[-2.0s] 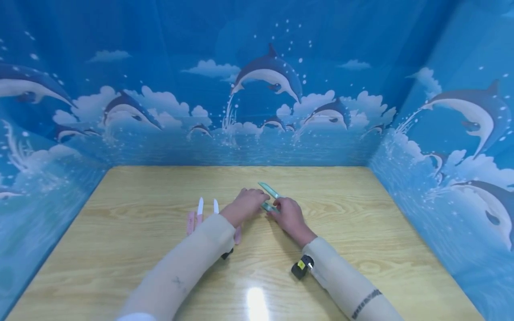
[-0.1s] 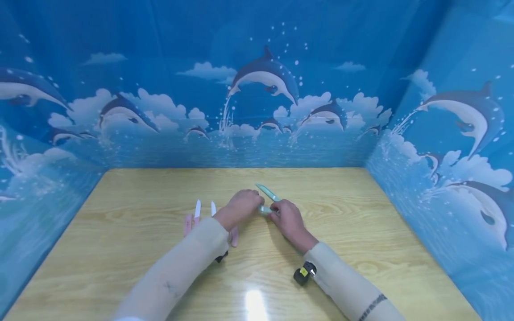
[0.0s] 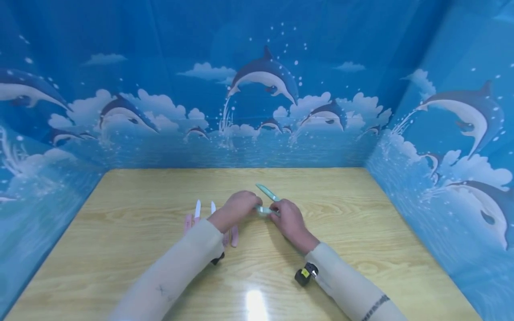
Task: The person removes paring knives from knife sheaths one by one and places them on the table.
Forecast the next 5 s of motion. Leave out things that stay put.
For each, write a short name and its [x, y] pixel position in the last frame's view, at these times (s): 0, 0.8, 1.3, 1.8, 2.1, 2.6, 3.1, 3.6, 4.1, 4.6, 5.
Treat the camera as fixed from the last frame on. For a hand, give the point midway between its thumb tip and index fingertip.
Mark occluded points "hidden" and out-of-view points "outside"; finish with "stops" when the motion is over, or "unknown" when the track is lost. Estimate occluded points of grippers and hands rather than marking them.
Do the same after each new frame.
green paring knife: [265, 210] [257, 219] [253, 227] [253, 235] [254, 235] [255, 235] [254, 234] [255, 234] stops
green knife sheath: [257, 209] [244, 219] [242, 228] [240, 236] stops
left hand: [257, 213] [251, 220] [246, 228] [244, 237] [242, 238] [241, 240] stops
right hand: [268, 213] [262, 221] [259, 230] [258, 236] [259, 236] [260, 236] [260, 235] [261, 235] [263, 234] stops

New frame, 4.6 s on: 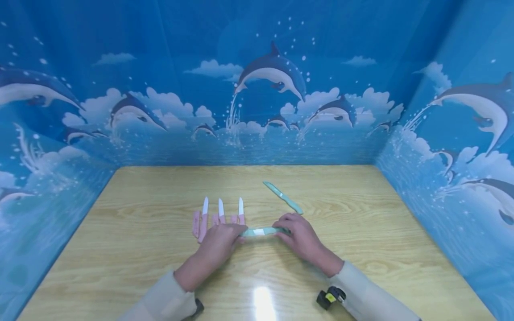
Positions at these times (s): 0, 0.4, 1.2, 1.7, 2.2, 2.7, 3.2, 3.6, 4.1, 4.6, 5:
green paring knife: [264, 232] [265, 232] [266, 232] [266, 232] [272, 230] [275, 226] stops
green knife sheath: [245, 233] [244, 233] [243, 234] [241, 235] [237, 232] [231, 230] [232, 229] [231, 231] [233, 234] stops
left hand: [245, 237] [244, 237] [244, 236] [242, 237] [239, 236] [233, 233] [233, 234] [231, 228] [233, 231] stops
right hand: [272, 232] [273, 233] [275, 233] [275, 233] [281, 231] [283, 228] [283, 229] stops

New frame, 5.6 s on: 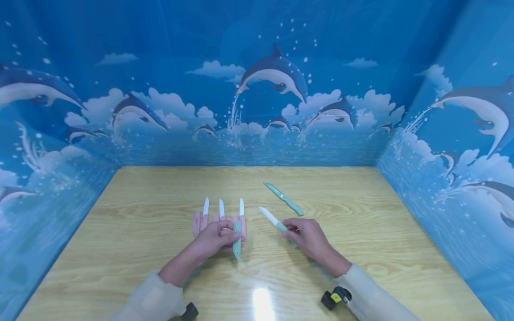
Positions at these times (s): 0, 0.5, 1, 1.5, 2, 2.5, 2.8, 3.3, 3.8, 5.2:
green paring knife: [279, 225] [279, 227] [280, 229] [280, 227] [276, 213] [268, 211] [263, 213] [261, 219] stops
green knife sheath: [237, 240] [237, 241] [237, 242] [239, 241] [247, 232] [250, 221] [253, 222] [254, 227] hidden [252, 233]
left hand: [238, 234] [237, 235] [238, 235] [241, 235] [247, 227] [251, 214] [250, 212] [253, 218] stops
right hand: [281, 230] [280, 234] [280, 234] [280, 232] [274, 219] [267, 216] [262, 218] [261, 216] [260, 221] [260, 221]

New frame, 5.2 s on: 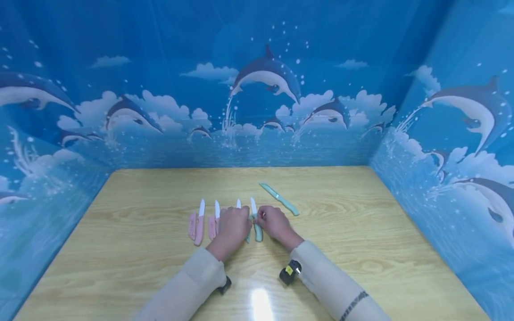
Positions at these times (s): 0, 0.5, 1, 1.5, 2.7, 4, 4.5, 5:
green paring knife: [279, 199] [279, 199] [279, 199] [279, 199] [282, 202] [269, 201] [260, 214] [255, 229]
green knife sheath: [268, 189] [268, 189] [268, 189] [268, 189] [275, 196] [258, 200] [249, 215] [243, 233]
left hand: [248, 221] [250, 220] [249, 217] [261, 206] [272, 199] [260, 203] [253, 217] [247, 233]
right hand: [256, 222] [258, 222] [260, 217] [274, 204] [284, 206] [277, 204] [269, 216] [264, 230]

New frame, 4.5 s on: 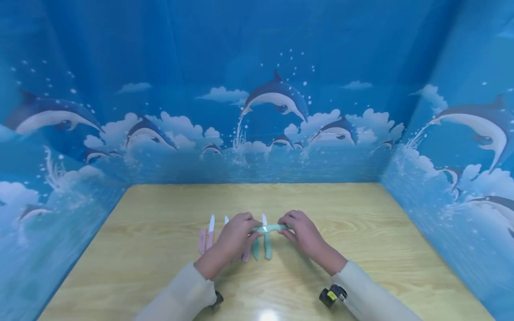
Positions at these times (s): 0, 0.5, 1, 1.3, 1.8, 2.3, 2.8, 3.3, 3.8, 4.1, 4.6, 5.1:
green paring knife: [269, 228] [264, 243] [260, 251] [260, 251] [261, 251] [262, 250] [262, 250] [263, 249] stops
green knife sheath: [258, 229] [252, 247] [247, 253] stops
left hand: [261, 231] [256, 247] [251, 254] stops
right hand: [278, 230] [273, 244] [269, 251] [269, 253] [270, 252] [272, 251] [273, 251] [275, 250] stops

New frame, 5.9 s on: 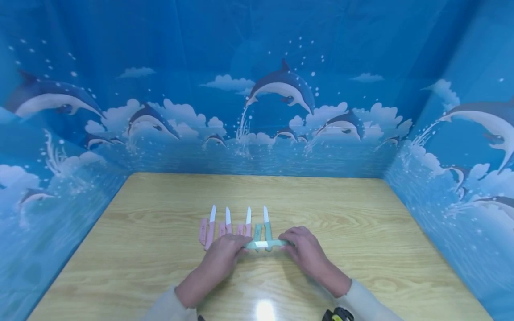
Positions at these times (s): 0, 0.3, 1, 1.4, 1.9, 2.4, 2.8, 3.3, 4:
green paring knife: [267, 243] [268, 243] [269, 243] [270, 243] [272, 242] [273, 242] [280, 234] stops
green knife sheath: [247, 245] [246, 244] [245, 244] [245, 243] [244, 244] [242, 244] stops
right hand: [279, 245] [280, 245] [281, 245] [282, 244] [283, 243] [285, 243] [291, 237] [290, 238] [290, 241]

